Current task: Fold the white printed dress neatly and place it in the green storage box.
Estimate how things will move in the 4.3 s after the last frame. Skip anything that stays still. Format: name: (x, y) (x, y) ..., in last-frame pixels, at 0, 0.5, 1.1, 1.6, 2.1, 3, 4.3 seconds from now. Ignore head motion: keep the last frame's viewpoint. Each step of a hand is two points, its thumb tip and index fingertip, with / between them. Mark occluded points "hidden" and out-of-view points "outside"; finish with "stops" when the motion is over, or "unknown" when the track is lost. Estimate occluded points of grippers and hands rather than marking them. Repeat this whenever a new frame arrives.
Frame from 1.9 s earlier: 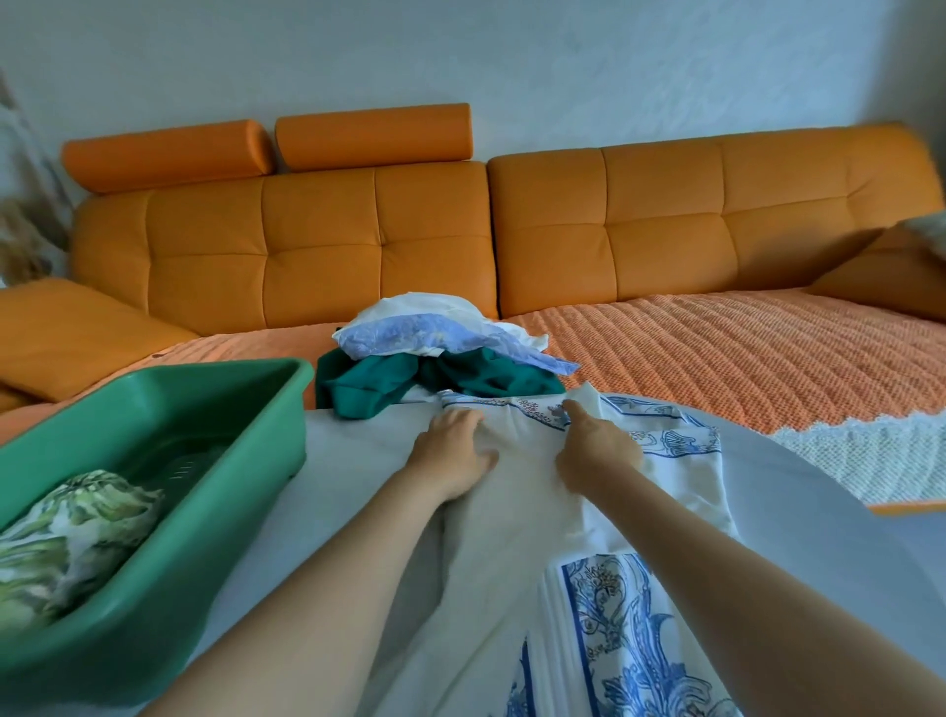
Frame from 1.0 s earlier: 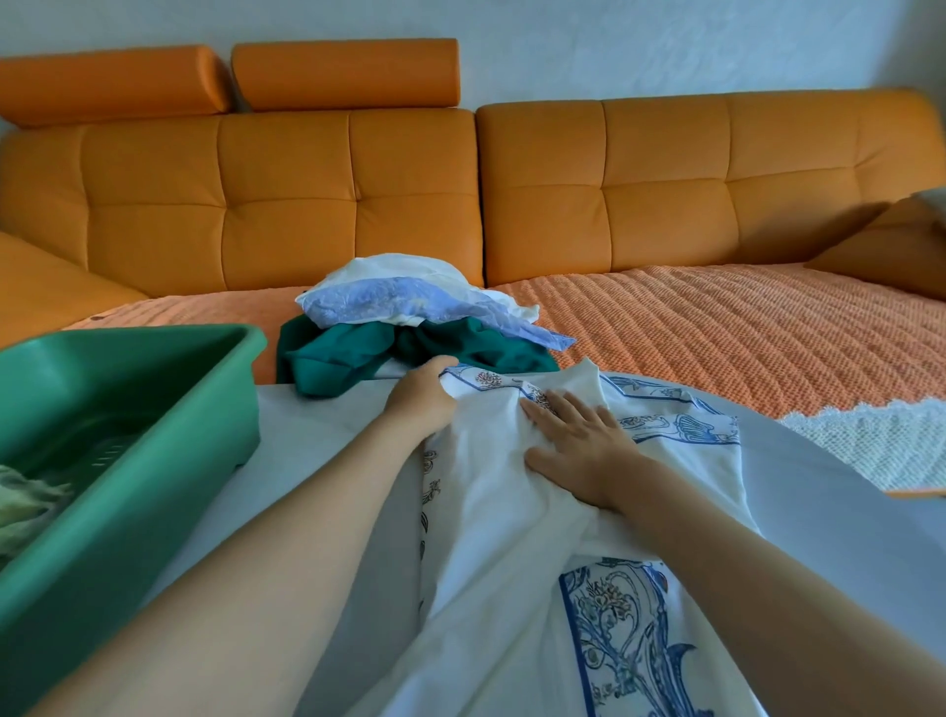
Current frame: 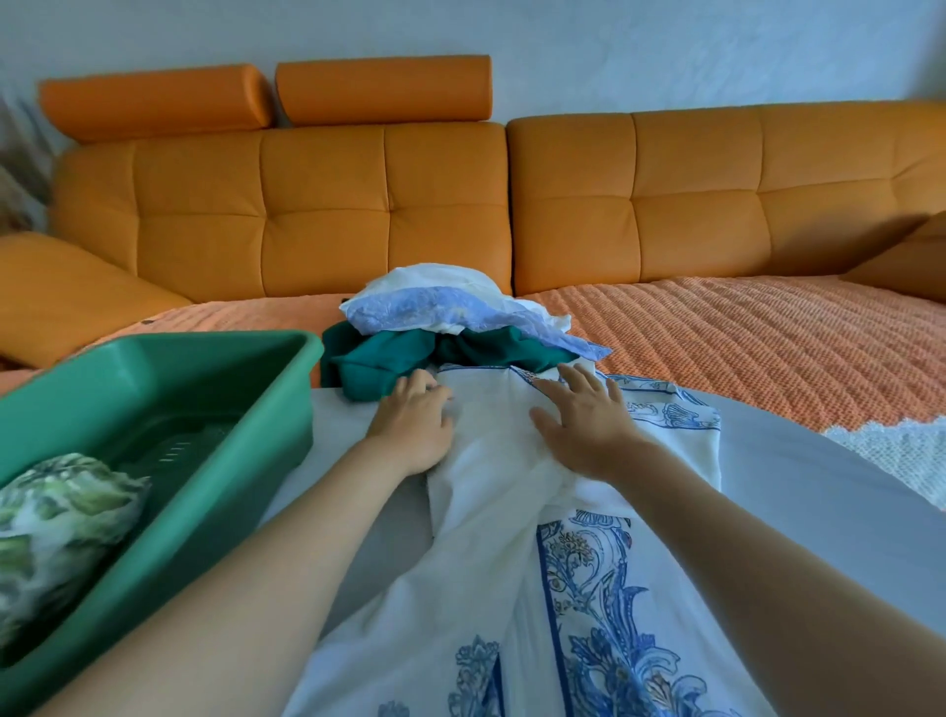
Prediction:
white dress with blue print: (525, 510) (546, 567) (587, 708) (590, 660) (557, 658) (524, 569) (601, 553)
left hand: (448, 409)/(449, 392) (418, 560)/(380, 575) outside outside/(534, 628) outside/(510, 669) (484, 442)/(464, 434) (676, 476)/(649, 424)
right hand: (532, 407)/(535, 373) (470, 653)/(474, 532) (585, 583)/(567, 581) (644, 700)/(613, 569) (557, 688)/(546, 639) (528, 463)/(533, 438) (684, 461)/(724, 433)

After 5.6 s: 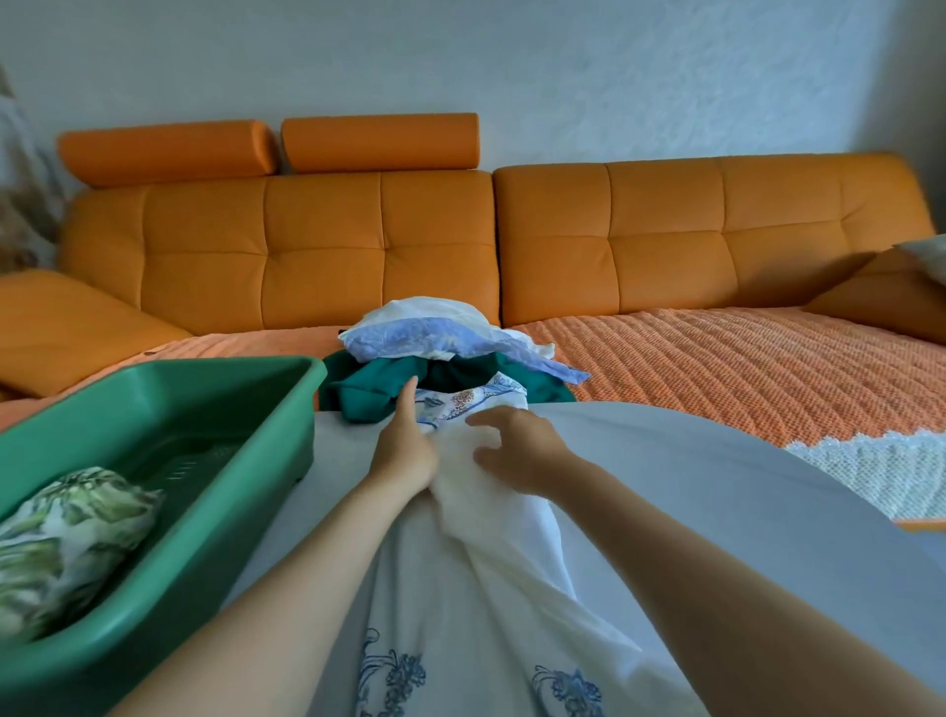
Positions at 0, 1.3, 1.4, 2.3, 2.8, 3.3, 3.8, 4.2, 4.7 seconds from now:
white dress with blue print: (480, 547) (467, 536) (467, 536) (499, 630) (502, 646) (457, 679) (455, 646) (443, 699) (456, 709)
left hand: (420, 437)/(411, 376) (454, 424)/(433, 401) (448, 425)/(437, 410) (471, 602)/(490, 568) (456, 584)/(471, 597) (356, 716)/outside outside/(441, 664) outside outside
right hand: (483, 447)/(468, 418) (487, 399)/(493, 397) (463, 412)/(459, 405) (532, 590)/(529, 552) (520, 625)/(550, 611) outside outside/(450, 631) outside outside

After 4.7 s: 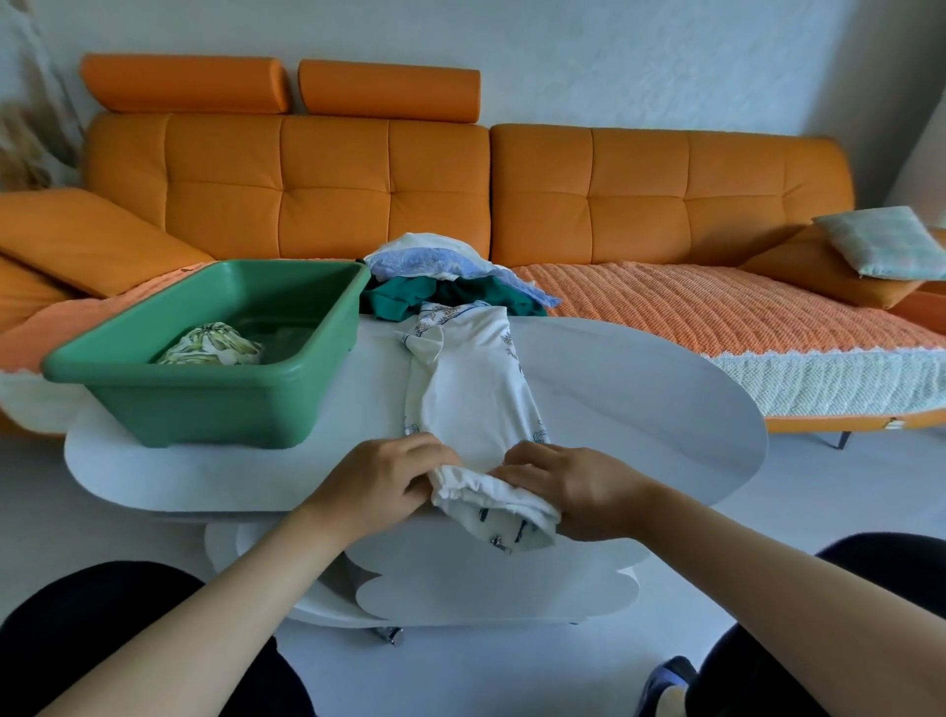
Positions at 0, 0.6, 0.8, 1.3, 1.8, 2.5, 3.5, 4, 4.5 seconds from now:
white dress with blue print: (476, 414) (469, 376) (470, 378) (471, 378) (476, 370) (469, 365) (487, 365) (470, 368) (465, 369)
left hand: (430, 484)/(454, 464) (436, 391)/(427, 368) (448, 387)/(453, 374) (452, 385)/(449, 391) (473, 395)/(479, 376) (451, 433)/(458, 397) (496, 380)/(495, 356) (481, 418)/(467, 372) (463, 416)/(473, 389)
right hand: (534, 502)/(495, 474) (506, 379)/(511, 350) (492, 381)/(491, 366) (489, 386)/(503, 390) (502, 379)/(489, 362) (502, 414)/(489, 384) (524, 355)/(527, 358) (482, 413)/(477, 360) (503, 427)/(475, 378)

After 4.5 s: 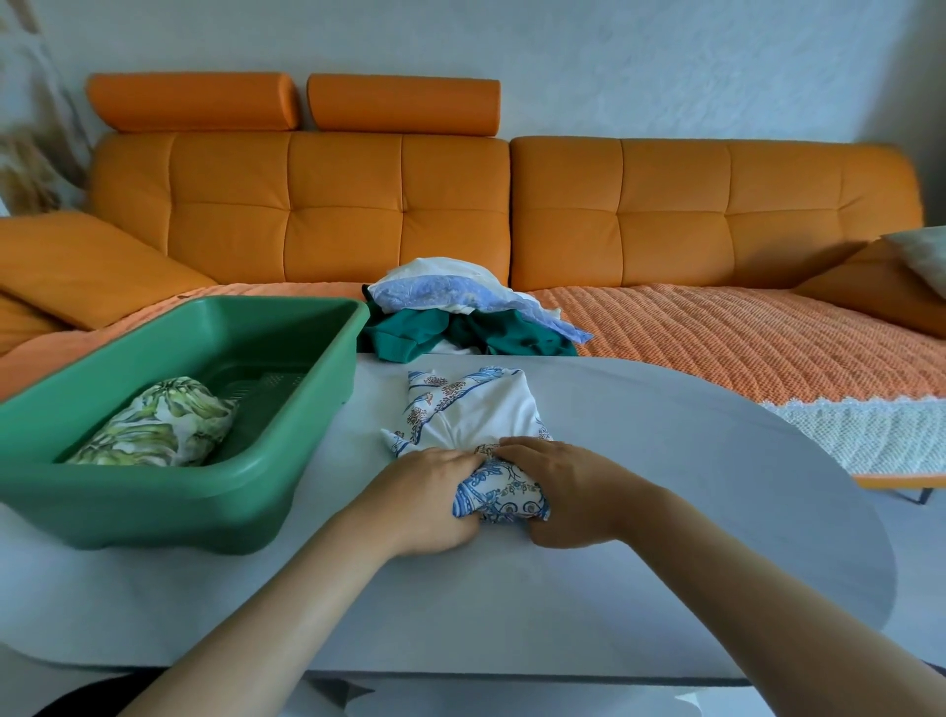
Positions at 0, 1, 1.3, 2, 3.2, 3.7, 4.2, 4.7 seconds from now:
white dress with blue print: (480, 444) (486, 448) (481, 455) (483, 450) (480, 463) (493, 470) (491, 486) (488, 475)
left hand: (477, 512)/(490, 469) (493, 451)/(497, 446) (453, 447)/(454, 415) (444, 496)/(464, 452) (469, 422)/(483, 411) (474, 450)/(449, 462) (488, 411)/(504, 388) (479, 421)/(490, 404)
right hand: (529, 525)/(493, 453) (514, 453)/(510, 450) (513, 515)/(502, 421) (532, 487)/(512, 456) (503, 497)/(485, 406) (531, 433)/(498, 395) (496, 436)/(490, 401) (505, 518)/(483, 416)

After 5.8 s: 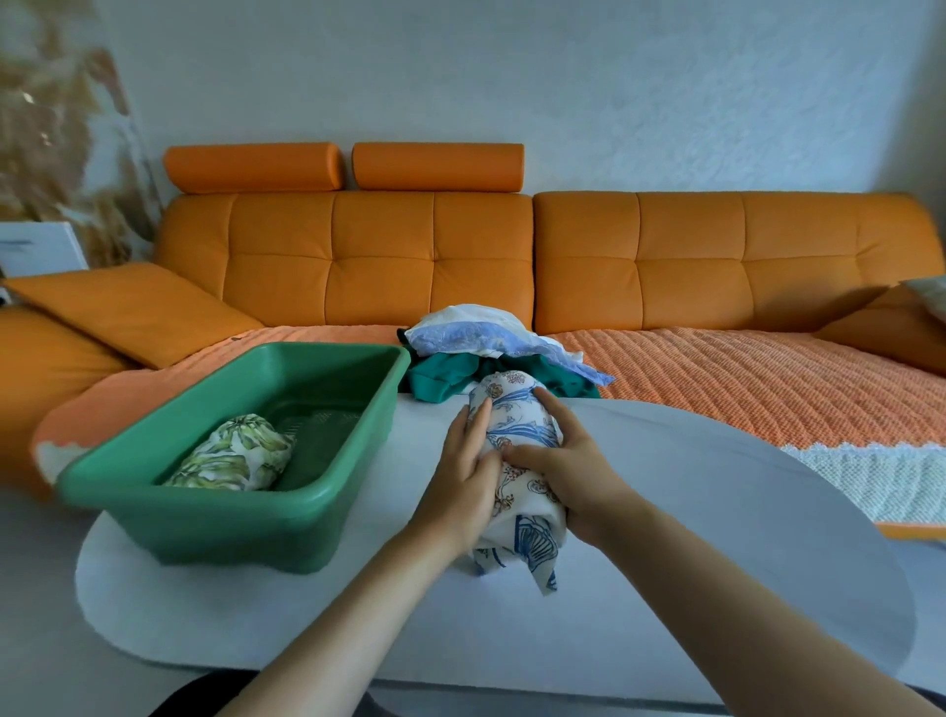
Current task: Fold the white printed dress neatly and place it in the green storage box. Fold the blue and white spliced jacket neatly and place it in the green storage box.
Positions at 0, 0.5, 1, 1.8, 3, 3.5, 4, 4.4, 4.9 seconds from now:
white dress with blue print: (514, 470) (272, 306) (243, 438) (293, 473) (302, 461) stops
blue and white spliced jacket: (485, 336) (485, 336) (485, 336) (485, 336) (485, 336) (485, 336) (488, 328) (494, 311) (506, 330)
left hand: (491, 440)/(486, 390) (237, 273)/(242, 216) (224, 421)/(231, 383) (260, 477)/(268, 421) (271, 406)/(282, 383) (446, 316)/(453, 309) (469, 360)/(475, 333) (481, 332)/(485, 300) (502, 350)/(497, 357)
right hand: (500, 455)/(526, 391) (251, 288)/(302, 228) (214, 437)/(278, 385) (268, 478)/(258, 407) (277, 390)/(301, 383) (498, 343)/(490, 336) (507, 354)/(499, 341) (522, 316)/(515, 322) (553, 369)/(538, 354)

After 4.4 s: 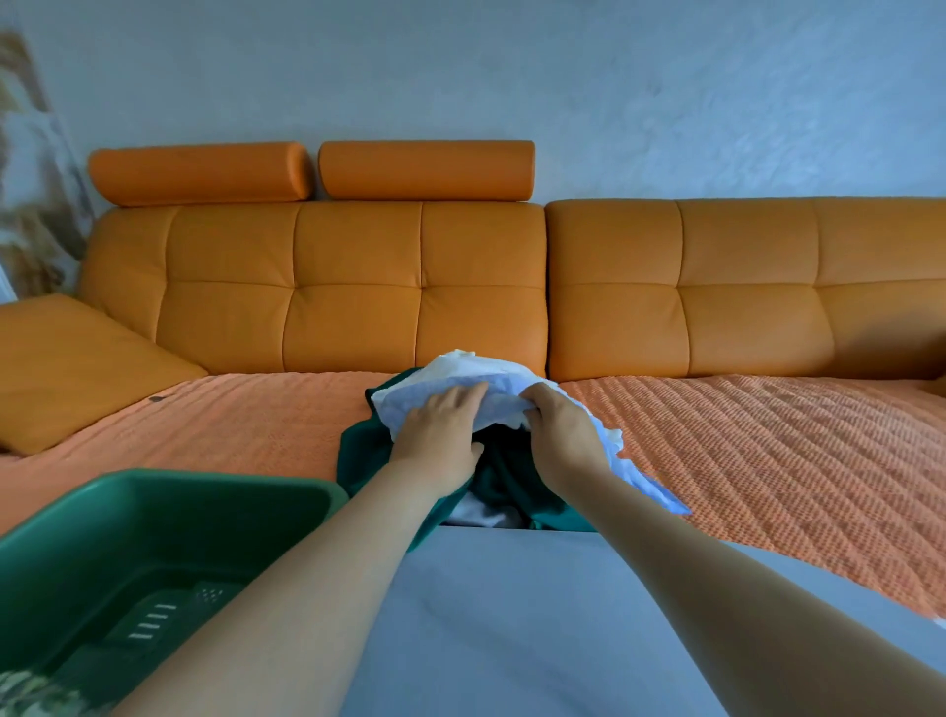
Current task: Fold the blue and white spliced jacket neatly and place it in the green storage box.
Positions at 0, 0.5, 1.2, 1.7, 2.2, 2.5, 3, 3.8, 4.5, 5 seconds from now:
blue and white spliced jacket: (500, 396) (520, 451) outside outside outside outside outside outside outside outside
left hand: (478, 433)/(484, 379) (516, 507)/(506, 523) outside (455, 702)/(492, 664) outside/(538, 712) outside/(460, 706) outside outside outside outside/(495, 708)
right hand: (545, 411)/(533, 420) (609, 533)/(577, 490) outside outside/(687, 674) outside outside outside outside unknown

